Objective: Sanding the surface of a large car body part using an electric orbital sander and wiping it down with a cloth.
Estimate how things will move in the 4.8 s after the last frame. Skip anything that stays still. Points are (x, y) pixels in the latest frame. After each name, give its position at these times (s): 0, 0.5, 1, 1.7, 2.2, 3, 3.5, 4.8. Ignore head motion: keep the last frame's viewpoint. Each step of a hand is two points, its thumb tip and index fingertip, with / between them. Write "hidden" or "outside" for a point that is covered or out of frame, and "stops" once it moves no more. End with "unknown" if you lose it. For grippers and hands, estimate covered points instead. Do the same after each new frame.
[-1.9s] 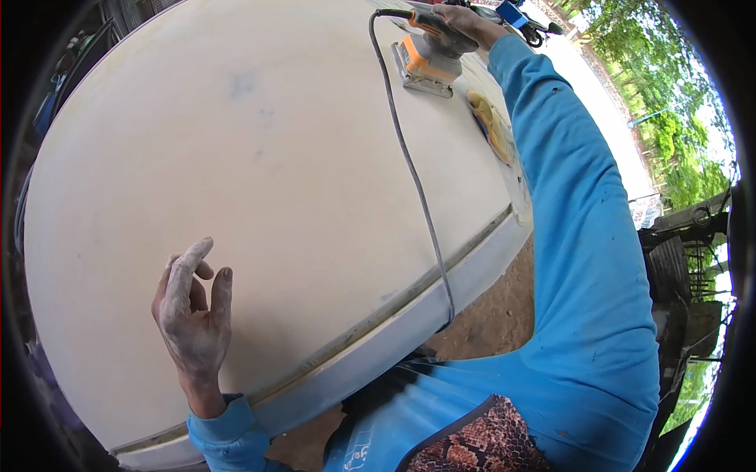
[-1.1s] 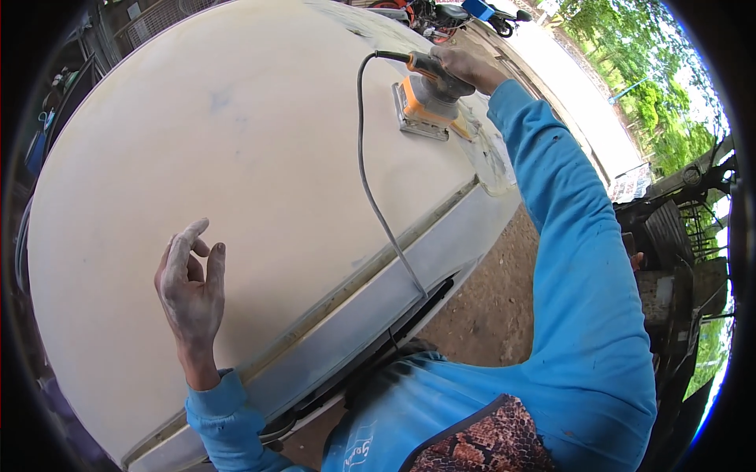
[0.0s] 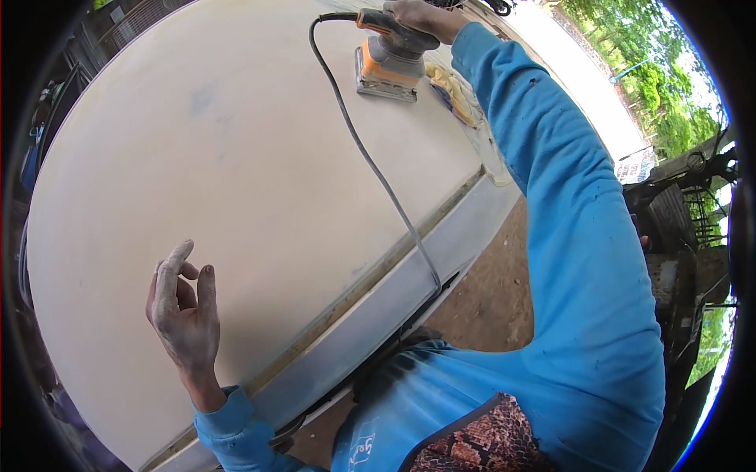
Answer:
orange and gray electric orbital sander: (391, 59) (393, 77) (426, 135) (387, 108) (422, 108) (406, 103) (432, 121) (425, 124)
left hand: (203, 271)/(189, 241) (225, 245)/(207, 210) (454, 124)/(453, 87) (396, 86)/(398, 62) (434, 87)/(437, 67) (419, 79)/(417, 63) (445, 101)/(447, 81) (441, 103)/(432, 82)
right hand: (390, 28)/(380, 32) (381, 16)/(378, 30) (439, 92)/(421, 84) (460, 126)/(466, 110) (468, 126)/(463, 115) (460, 127)/(459, 115) stops

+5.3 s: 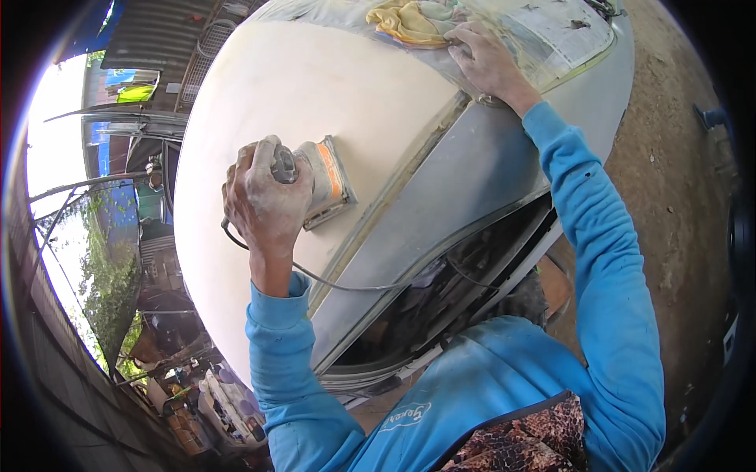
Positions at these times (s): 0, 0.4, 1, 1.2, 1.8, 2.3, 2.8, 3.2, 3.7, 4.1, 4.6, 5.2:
orange and gray electric orbital sander: (310, 178) (370, 96) (313, 174) (293, 216) (379, 125) (382, 128) (295, 242) (333, 184) (421, 106) (408, 117) (318, 232) (301, 258)
left hand: (291, 162)/(275, 146) (369, 55)/(344, 45) (299, 153)/(278, 145) (277, 201)/(256, 187) (371, 87)/(344, 76) (372, 89)/(345, 77) (285, 237)/(251, 213) (329, 186)/(304, 148) (422, 79)/(401, 50) (415, 73)/(392, 53) (307, 210)/(288, 187) (285, 240)/(270, 224)
right hand: (453, 48)/(449, 35) (450, 46)/(446, 34) (462, 46)/(454, 36) (463, 44)/(456, 35) (460, 45)/(453, 33) (459, 46)/(452, 37) (458, 43)/(453, 33) (457, 44)/(448, 31) (458, 42)/(451, 32) (384, 22)/(366, 26) (262, 193)/(270, 185) (245, 225)/(253, 219)

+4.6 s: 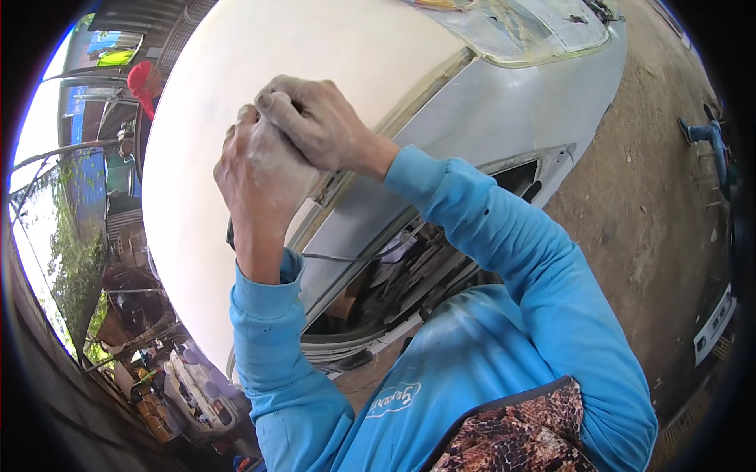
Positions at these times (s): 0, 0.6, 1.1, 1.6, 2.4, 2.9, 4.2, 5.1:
orange and gray electric orbital sander: (310, 163) (286, 195) (307, 87) (301, 62) (301, 154) (270, 112) (268, 173) (305, 150)
left hand: (299, 140)/(282, 115) (269, 176)/(254, 158) (292, 54)/(280, 44) (281, 34)/(273, 27) (291, 121)/(287, 98) (249, 87)/(244, 79) (253, 146)/(241, 127) (287, 123)/(277, 103)
right hand: (260, 106)/(264, 111) (230, 150)/(236, 151) outside/(296, 25) (286, 3)/outside (276, 67)/(276, 88) (232, 44)/(251, 63) (223, 122)/(232, 117) (272, 89)/(276, 82)

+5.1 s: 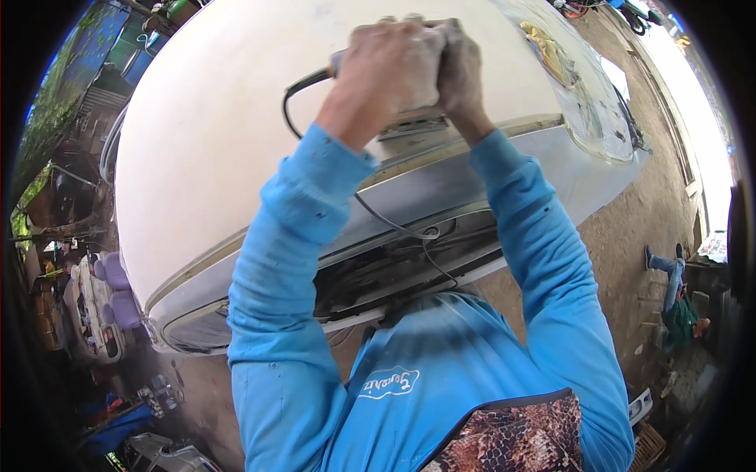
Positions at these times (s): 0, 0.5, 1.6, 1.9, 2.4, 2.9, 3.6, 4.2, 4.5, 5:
orange and gray electric orbital sander: (410, 104) (257, 178) (299, 24) (218, 73) (192, 164) (349, 75) (318, 76) (348, 30) (364, 57) (347, 25)
left hand: (417, 71)/(416, 50) (251, 150)/(238, 130) (307, 3)/outside (220, 50)/(203, 46) (182, 148)/(165, 135) (350, 51)/(338, 23) (317, 50)/(298, 29) (356, 6)/outside (368, 30)/(350, 12) (358, 2)/outside
right hand: (426, 37)/(425, 35) (223, 115)/(230, 125) (521, 133)/(523, 127) (522, 136)/(522, 129) (517, 131)/(519, 127) stops

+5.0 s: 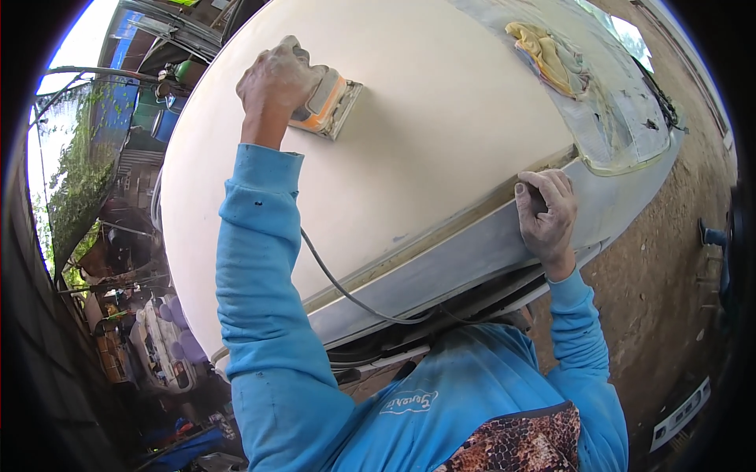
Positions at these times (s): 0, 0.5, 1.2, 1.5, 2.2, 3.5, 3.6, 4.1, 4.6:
orange and gray electric orbital sander: (320, 98) (343, 115) (352, 146) (415, 105) (486, 64) (551, 93) (547, 100) (514, 64) (523, 37)
left hand: (320, 71)/(298, 57) (338, 84)/(317, 68) (350, 121)/(322, 92) (417, 74)/(398, 50) (504, 33)/(491, 17) (550, 90)/(533, 32) (517, 132)/(516, 85) (284, 194)/(284, 180) (294, 190)/(290, 174)
right hand: (523, 184)/(524, 175) (523, 182)/(525, 175) (521, 181)/(524, 175) (518, 182)/(521, 176) (516, 187)/(519, 179) (551, 88)/(568, 48) (545, 89)/(564, 50) (500, 43)/(503, 5) (496, 3)/outside

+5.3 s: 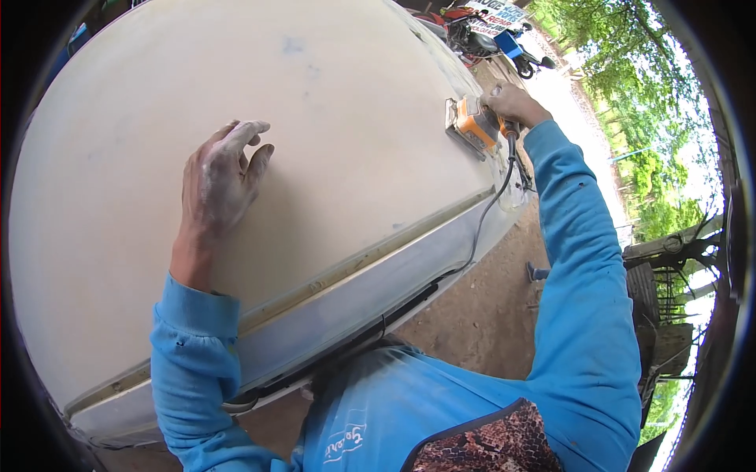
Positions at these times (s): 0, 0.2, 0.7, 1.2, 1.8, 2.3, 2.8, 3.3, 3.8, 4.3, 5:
orange and gray electric orbital sander: (476, 122) (476, 119) (477, 113) (466, 96) (456, 91) (451, 82) (447, 77) (448, 68) (464, 123) (464, 110) (458, 95)
left hand: (265, 151)/(264, 127) (274, 152)/(271, 126) (268, 155)/(269, 126) (277, 160)/(275, 135) (273, 166)/(272, 140) (271, 168)/(270, 141) (266, 168)/(268, 139) (274, 167)/(269, 142) (270, 166)/(272, 135) (266, 171)/(270, 140) (272, 176)/(269, 144)
right hand: (480, 98)/(498, 88) (478, 99)/(496, 83) (480, 96)/(492, 76) (468, 81)/(475, 63) (460, 79)/(464, 59) (458, 71)/(458, 51) (451, 63)/(452, 44) (447, 56)/(449, 38) (481, 116)/(472, 90) (478, 101)/(471, 79) (468, 83)/(461, 64)

